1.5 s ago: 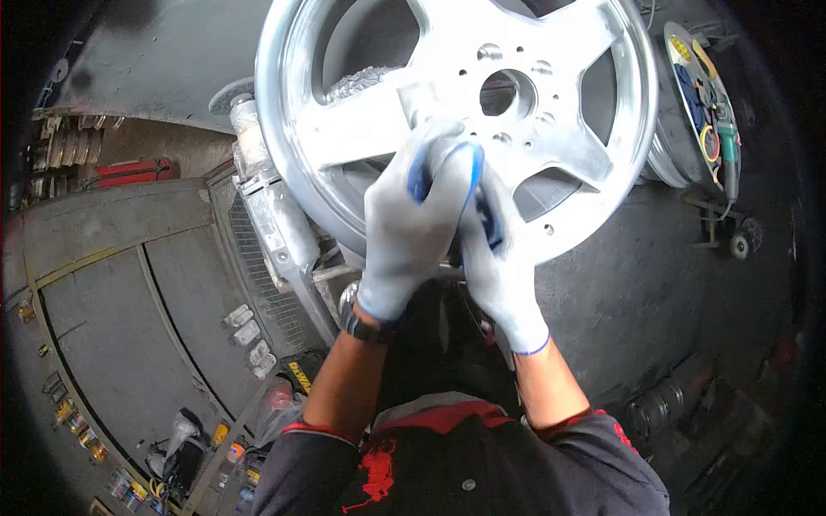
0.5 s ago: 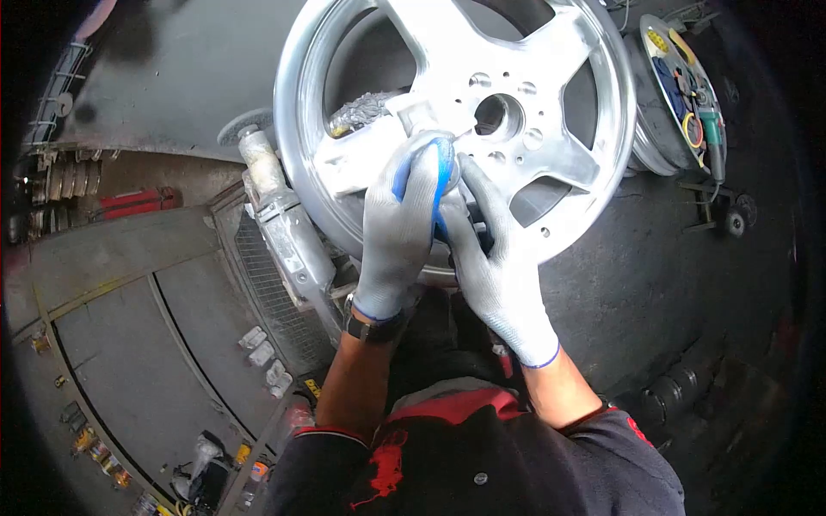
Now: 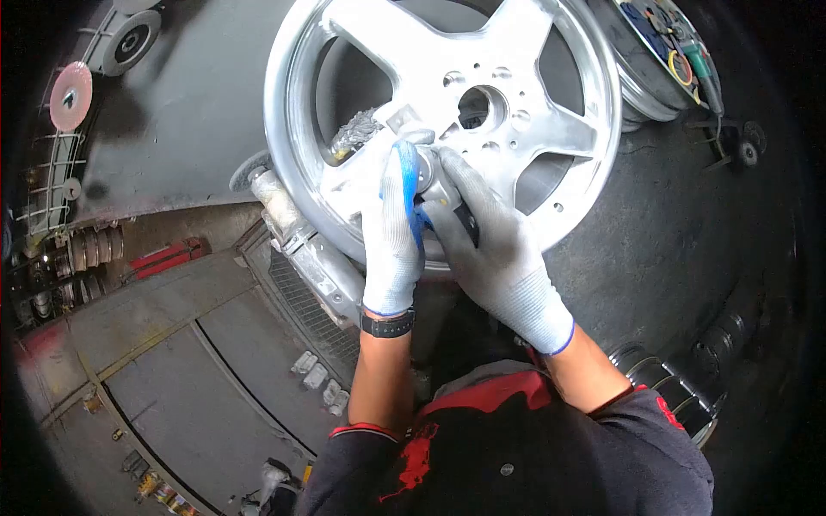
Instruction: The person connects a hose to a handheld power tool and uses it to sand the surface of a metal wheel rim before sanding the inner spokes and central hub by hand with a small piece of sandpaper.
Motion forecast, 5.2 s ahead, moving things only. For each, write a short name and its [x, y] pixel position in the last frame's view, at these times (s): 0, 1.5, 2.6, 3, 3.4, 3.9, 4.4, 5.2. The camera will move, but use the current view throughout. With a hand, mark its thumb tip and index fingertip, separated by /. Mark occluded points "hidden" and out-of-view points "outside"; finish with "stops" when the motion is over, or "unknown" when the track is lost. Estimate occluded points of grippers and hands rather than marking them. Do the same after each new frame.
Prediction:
gray pneumatic sander with air hose: [429, 174] [450, 177] [471, 171] [474, 171] [473, 169] [470, 153] [459, 173] [474, 131]
small white sandpaper sheet: [403, 116] [439, 128] [474, 125] [475, 126] [474, 126] [475, 107] [455, 126] [456, 87]
left hand: [403, 148]/[420, 128] [466, 173]/[458, 152] [500, 174]/[482, 148] [500, 174]/[481, 152] [500, 172]/[481, 148] [493, 156]/[476, 131] [475, 180]/[462, 153] [492, 157]/[476, 120]
right hand: [444, 200]/[454, 148] [474, 213]/[480, 169] [489, 209]/[499, 165] [487, 210]/[498, 169] [490, 210]/[499, 168] [483, 199]/[493, 153] [479, 217]/[481, 172] [487, 179]/[487, 141]

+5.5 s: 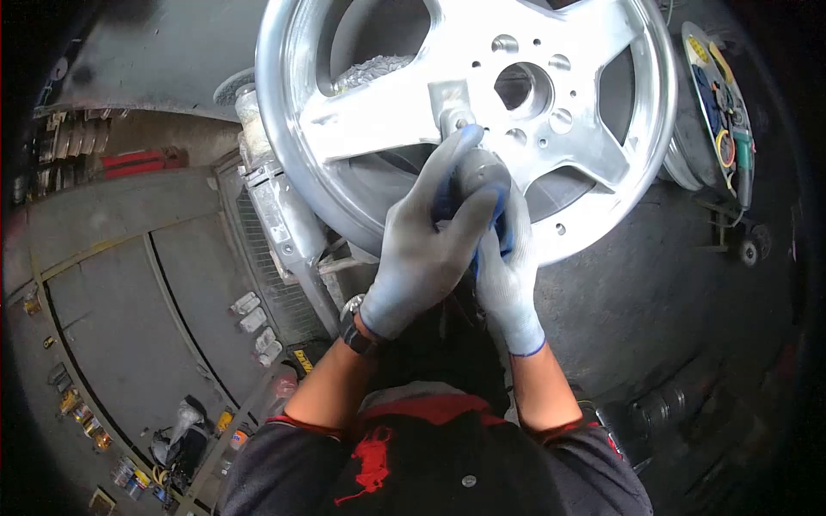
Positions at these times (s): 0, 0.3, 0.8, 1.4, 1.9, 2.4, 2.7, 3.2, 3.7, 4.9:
gray pneumatic sander with air hose: [476, 165] [509, 107] [512, 102] [488, 155] [665, 296] [707, 385] [712, 439] [704, 387] [688, 376] [506, 227]
small white sandpaper sheet: [466, 97] [495, 43] [488, 40] [455, 83] [673, 313] [773, 366] [765, 310] [753, 388] [741, 389] [499, 147]
left hand: [487, 191]/[470, 134] [523, 139]/[491, 76] [526, 143]/[489, 78] [505, 183]/[463, 117] [622, 334]/[650, 235] unknown
right hand: [479, 211]/[493, 164] [501, 166]/[512, 126] [510, 163]/[525, 125] [493, 203]/[506, 158] [652, 362]/[616, 288] [669, 437]/[663, 387] [676, 464]/[688, 435] [669, 425]/[673, 387] [654, 417]/[662, 386] [504, 283]/[514, 234]

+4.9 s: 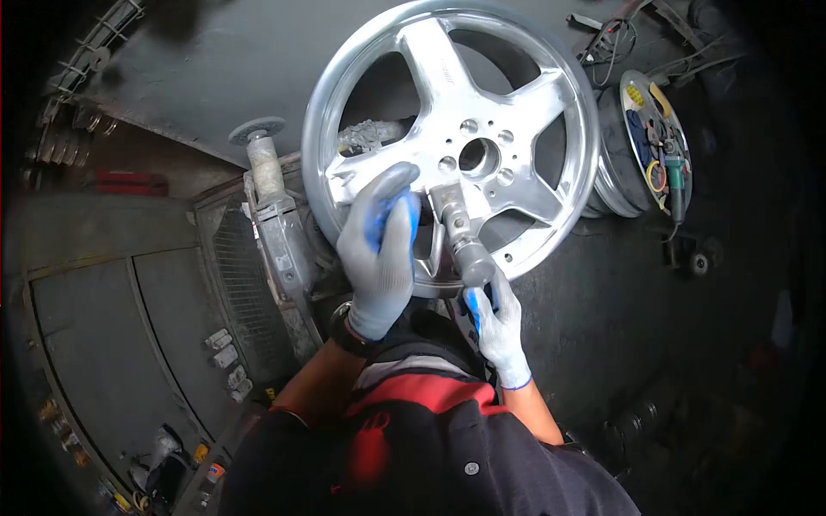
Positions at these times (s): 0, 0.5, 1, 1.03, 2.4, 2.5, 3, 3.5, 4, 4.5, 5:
gray pneumatic sander with air hose: [467, 252] [443, 218] [463, 176] [464, 171] [471, 156] [461, 181] [458, 182] [453, 185] [446, 198] [473, 150] [468, 171]
small white sandpaper sheet: [462, 197] [426, 175] [439, 128] [440, 122] [442, 109] [433, 132] [431, 134] [429, 138] [427, 151] [458, 101] [444, 120]
left hand: [405, 199]/[410, 169] [475, 245]/[476, 226] [507, 171]/[499, 167] [510, 165]/[501, 162] [513, 145]/[502, 151] [496, 178]/[486, 180] [496, 181]/[487, 183] [491, 183]/[485, 181] [481, 194]/[475, 196] [516, 148]/[513, 145] [505, 173]/[499, 164]
right hand: [468, 289]/[473, 257] [455, 254]/[459, 232] [479, 207]/[472, 196] [479, 202]/[471, 193] [484, 192]/[477, 186] [475, 221]/[478, 199] [473, 221]/[471, 210] [470, 223]/[470, 199] [464, 233]/[463, 207] [483, 192]/[480, 179] [472, 213]/[471, 206]

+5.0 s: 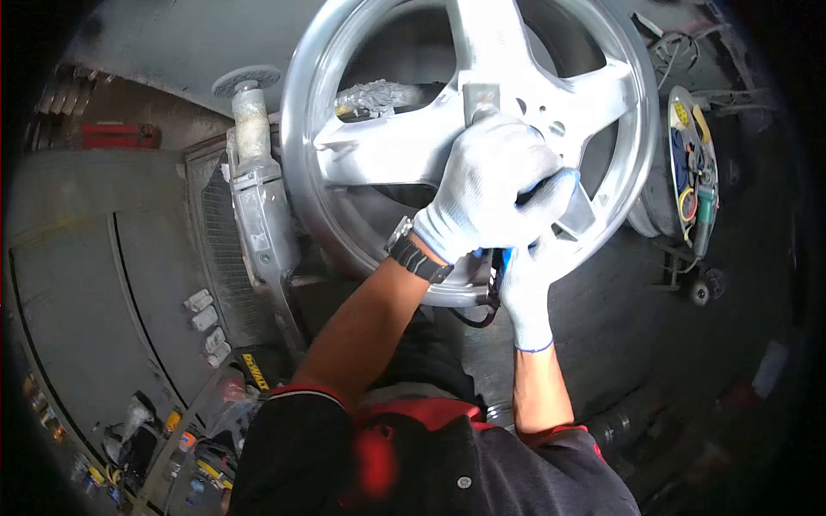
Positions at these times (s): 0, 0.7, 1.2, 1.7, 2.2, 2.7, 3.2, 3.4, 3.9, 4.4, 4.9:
gray pneumatic sander with air hose: [506, 165] [489, 183] [480, 200] [495, 177] [482, 176] [466, 196] [469, 192] [499, 149] [479, 193] [482, 181] [476, 197]
small white sandpaper sheet: [485, 93] [461, 111] [450, 130] [468, 103] [456, 101] [438, 126] [444, 121] [467, 73] [455, 120] [459, 108] [457, 127]
left hand: [562, 184]/[557, 170] [538, 203]/[520, 197] [529, 215]/[513, 209] [546, 187]/[536, 182] [535, 181]/[521, 178] [507, 191]/[510, 190] [522, 190]/[510, 188] [550, 152]/[538, 149] [520, 195]/[519, 194] [534, 187]/[523, 184] [529, 199]/[516, 199]
right hand: [499, 217]/[496, 205] [497, 238]/[503, 212] [487, 252]/[491, 229] [503, 228]/[507, 204] [493, 228]/[497, 198] [482, 247]/[485, 212] [489, 239]/[491, 202] [507, 203]/[516, 173] [486, 246]/[495, 210] [489, 236]/[496, 203] [482, 251]/[492, 215]

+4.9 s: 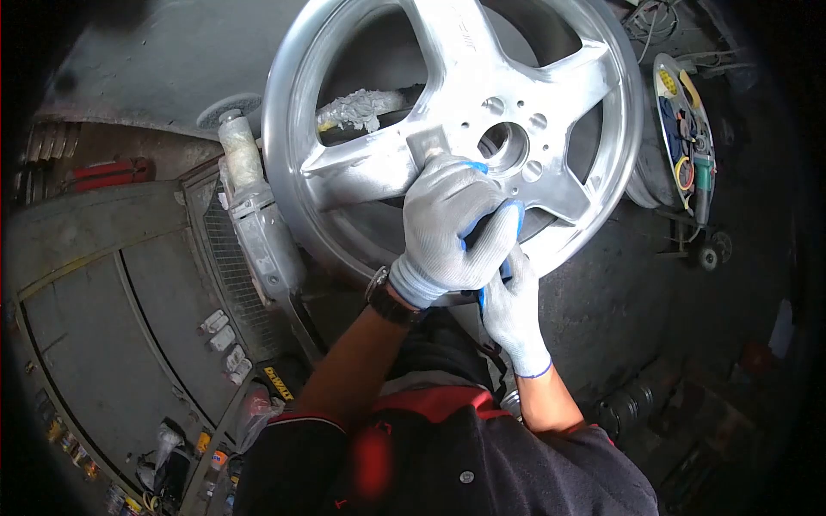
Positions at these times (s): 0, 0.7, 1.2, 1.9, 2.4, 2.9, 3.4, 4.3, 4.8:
gray pneumatic sander with air hose: [462, 204] [488, 147] [476, 179] [488, 164] [482, 190] [499, 151] [446, 230] [494, 143] [468, 200]
small white sandpaper sheet: [435, 137] [457, 78] [444, 108] [458, 95] [458, 119] [473, 82] [437, 170] [490, 80] [477, 145]
left hand: [511, 203]/[499, 204] [546, 154]/[532, 151] [529, 183]/[519, 184] [544, 170]/[530, 169] [535, 194]/[523, 195] [558, 156]/[546, 155] [489, 241]/[480, 241] [543, 133]/[541, 147] [493, 197]/[506, 201]
right hand: [476, 253]/[482, 216] [499, 203]/[502, 176] [486, 232]/[491, 200] [496, 214]/[488, 200] [484, 237]/[485, 210] [511, 197]/[505, 177] [462, 269]/[459, 239] [498, 198]/[505, 179] [478, 243]/[479, 207]

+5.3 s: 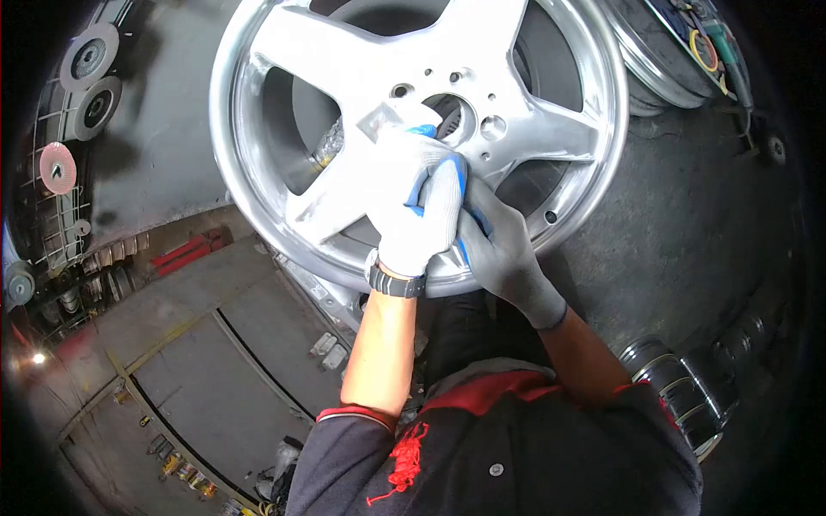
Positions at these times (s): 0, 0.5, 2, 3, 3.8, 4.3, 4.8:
gray pneumatic sander with air hose: [421, 170] [433, 165] [432, 160] [404, 129] [400, 204] [395, 175] [410, 218]
small white sandpaper sheet: [407, 116] [419, 113] [417, 110] [368, 76] [368, 155] [347, 126] [387, 163]
left hand: [441, 165]/[452, 160] [468, 169]/[467, 160] [454, 157]/[466, 155] [438, 113]/[440, 111] [417, 195]/[422, 196] [402, 160]/[421, 163] [440, 209]/[437, 209]
right hand: [456, 212]/[444, 177] [467, 214]/[455, 178] [466, 215]/[456, 167] [451, 167]/[439, 135] [441, 238]/[428, 199] [435, 211]/[421, 172] [447, 247]/[432, 209]

